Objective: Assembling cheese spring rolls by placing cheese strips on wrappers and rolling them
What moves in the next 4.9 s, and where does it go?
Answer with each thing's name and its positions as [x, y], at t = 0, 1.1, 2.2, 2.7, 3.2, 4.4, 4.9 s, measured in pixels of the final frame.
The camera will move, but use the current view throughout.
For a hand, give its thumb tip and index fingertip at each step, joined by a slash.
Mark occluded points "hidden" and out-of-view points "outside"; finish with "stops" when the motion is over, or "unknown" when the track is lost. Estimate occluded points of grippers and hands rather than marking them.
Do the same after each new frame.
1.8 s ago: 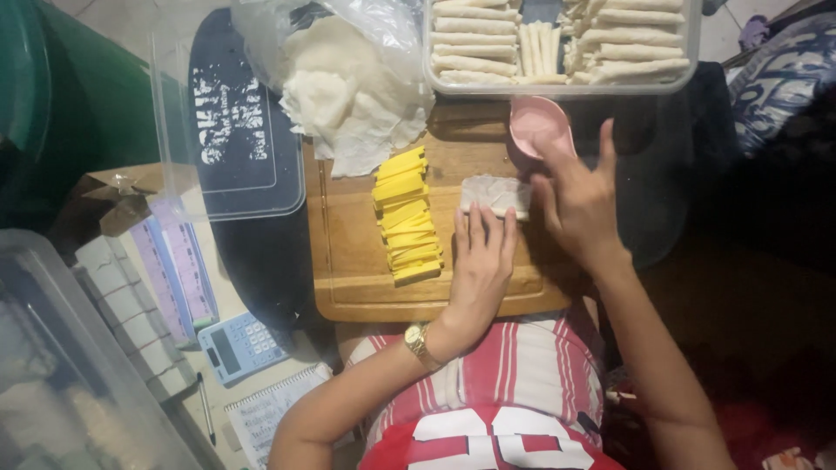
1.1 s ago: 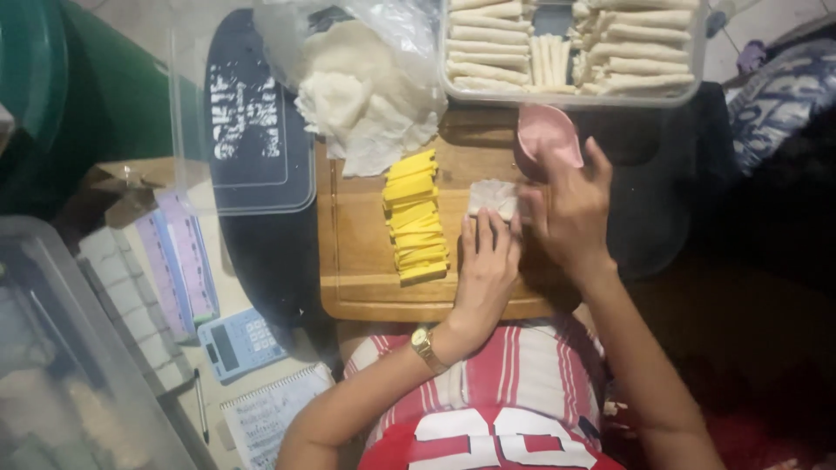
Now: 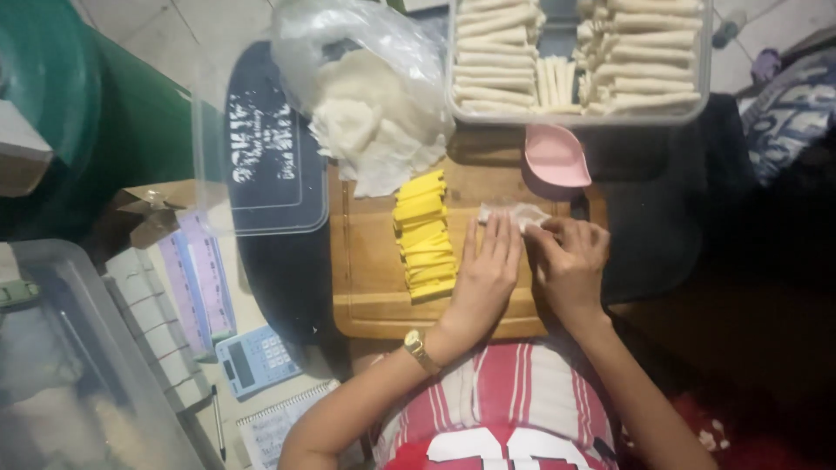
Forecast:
rolled cheese spring roll: [513, 218] [532, 218] [563, 27] [562, 56] [560, 86] stops
thin white spring roll wrapper: hidden hidden hidden hidden [334, 121] [499, 245] [509, 292]
left hand: [511, 252]/[518, 226] [514, 222]/[519, 214] [347, 139]/[337, 119] [367, 155]/[352, 145] [366, 164]/[358, 155] [490, 219]/[512, 206] [335, 112]/[339, 71]
right hand: [533, 242]/[529, 232] [534, 222]/[535, 216] [558, 51]/[583, 22] [553, 102]/[574, 88] [381, 119]/[359, 91] [538, 238]/[508, 248] [572, 291]/[530, 283]

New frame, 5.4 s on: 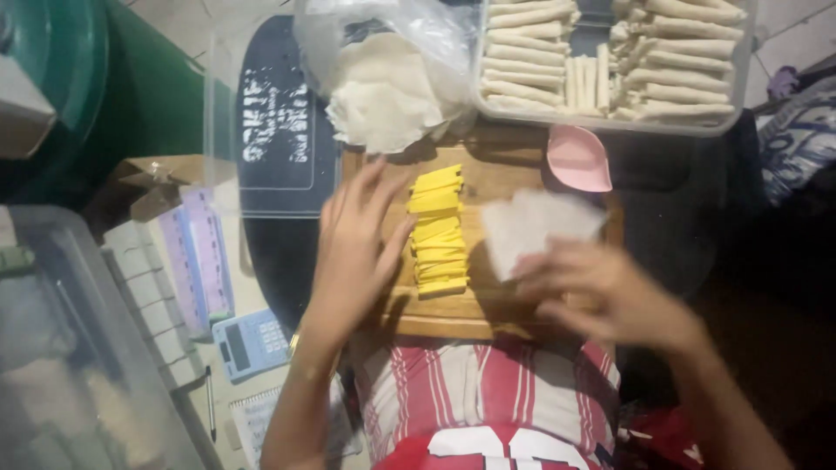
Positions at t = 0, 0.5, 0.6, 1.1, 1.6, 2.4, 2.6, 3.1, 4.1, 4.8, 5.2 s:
thin white spring roll wrapper: [538, 230] [511, 257] [509, 259] [529, 241] [529, 241] [532, 238] [526, 237] [530, 237] [531, 237] [522, 232] [519, 231]
left hand: [411, 218]/[409, 176] [417, 274]/[410, 250] [422, 272]/[413, 248] [425, 265]/[418, 244] [449, 274]/[457, 250] [509, 312]/[520, 296] [510, 299]/[522, 280] [520, 277]/[524, 268] [526, 282]/[534, 266] [522, 284]/[535, 262] [514, 271]/[527, 258]
right hand: [538, 311]/[521, 300] [542, 246]/[562, 231] [542, 249]/[552, 244] [456, 258]/[459, 246] [535, 276]/[538, 273] [519, 267]/[522, 267] [519, 260]/[518, 257] [533, 278]/[530, 253] [577, 247]/[594, 229] [551, 235]/[569, 220] [521, 285]/[525, 253]

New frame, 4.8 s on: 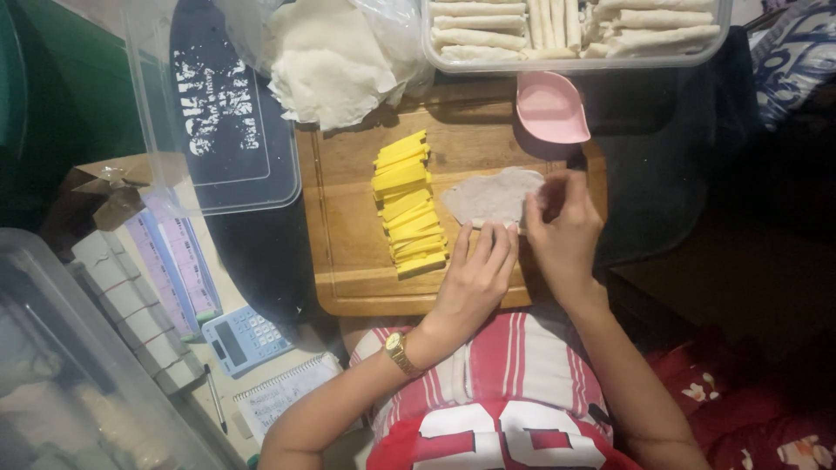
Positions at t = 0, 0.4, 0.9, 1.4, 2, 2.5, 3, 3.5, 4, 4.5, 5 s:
thin white spring roll wrapper: [496, 201] [493, 200] [504, 200] [503, 200] [514, 200] stops
left hand: [502, 257]/[514, 231] [493, 243]/[505, 228] [472, 230]/[476, 224] [478, 226]/[481, 222] [499, 239]/[509, 221] [503, 229]/[506, 212] [488, 184]/[493, 173] [481, 218]/[490, 204] [488, 217]/[494, 206] [494, 234]/[497, 230] [507, 226]/[498, 225]
right hand: [531, 199]/[548, 180] [503, 256]/[503, 222] [493, 258]/[500, 228] [493, 257]/[500, 228] [502, 259]/[502, 230] [513, 242]/[506, 232] [512, 240]/[504, 230] [511, 240]/[506, 230] [512, 240]/[505, 230] [512, 237]/[515, 232] [515, 228]/[516, 229]

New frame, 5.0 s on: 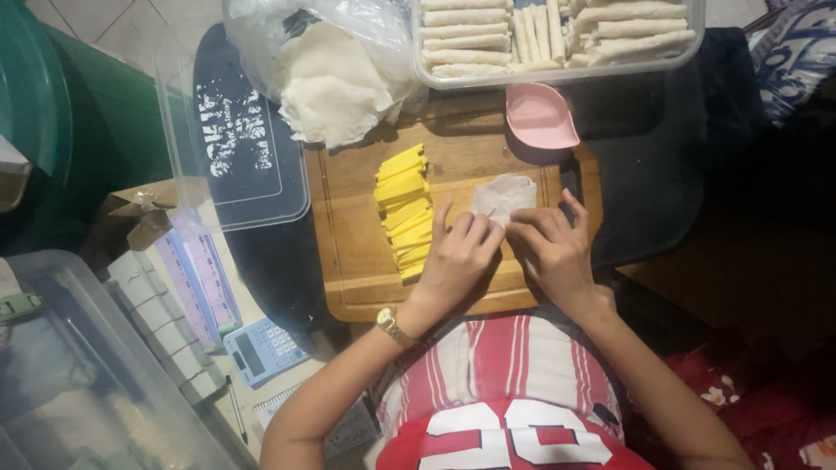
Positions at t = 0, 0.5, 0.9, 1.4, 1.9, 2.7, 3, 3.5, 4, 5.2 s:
thin white spring roll wrapper: [504, 204] [501, 199] [501, 198] [499, 198] [498, 196] [493, 193] [485, 193] [488, 193] [501, 188] [497, 210]
left hand: [498, 229]/[490, 229] [494, 252]/[499, 227] [501, 254]/[512, 223] [504, 248]/[515, 219] [506, 243]/[518, 210] [512, 246]/[514, 217] [509, 248]/[513, 217] [511, 240]/[516, 211] [489, 225]/[504, 188] [495, 217]/[492, 201]
right hand: [508, 231]/[508, 232] [505, 229]/[512, 226] [515, 224]/[524, 213] [543, 221]/[542, 211] [551, 179]/[549, 160] [527, 186]/[516, 160] [513, 199]/[508, 154] [521, 198]/[515, 181] [520, 212]/[513, 192] [505, 222]/[513, 201]

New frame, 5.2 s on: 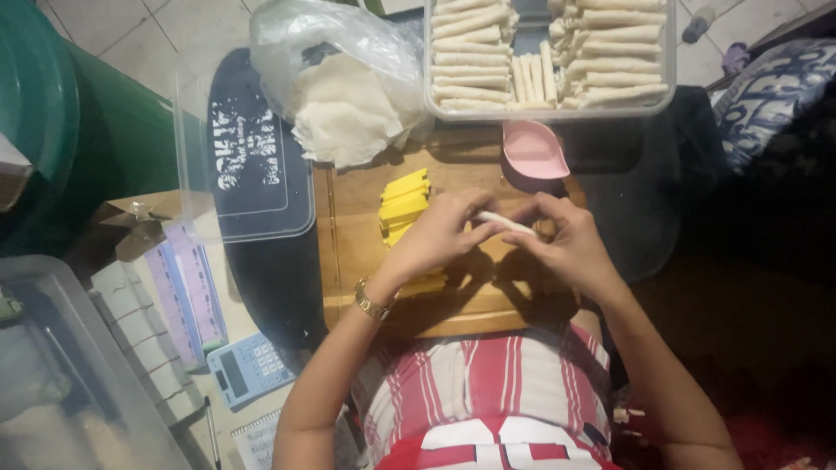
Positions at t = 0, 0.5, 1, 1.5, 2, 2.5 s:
thin white spring roll wrapper: [504, 223] [539, 25] [536, 48] [533, 70] stops
thin white spring roll wrapper: [346, 115] [346, 115] [346, 115] [348, 113] [334, 130] [372, 138]
left hand: [498, 232]/[495, 218] [402, 160]/[400, 144] [327, 136]/[314, 121] [334, 114]/[325, 88] [314, 120]/[304, 91] [388, 159]/[381, 122]
right hand: [505, 239]/[513, 220] [542, 42]/[549, 41] [525, 77]/[526, 73] [378, 126]/[341, 81] [344, 132]/[333, 85] [388, 141]/[388, 119]

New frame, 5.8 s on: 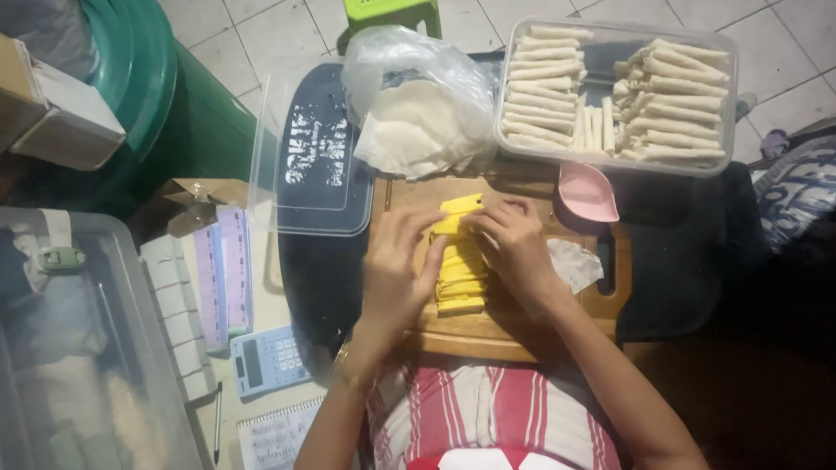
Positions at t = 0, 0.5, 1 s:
left hand: [438, 240]/[441, 215] [462, 240]/[465, 224] [468, 233]/[462, 217]
right hand: [473, 229]/[464, 225] [466, 236]/[469, 215] [474, 235]/[485, 210]

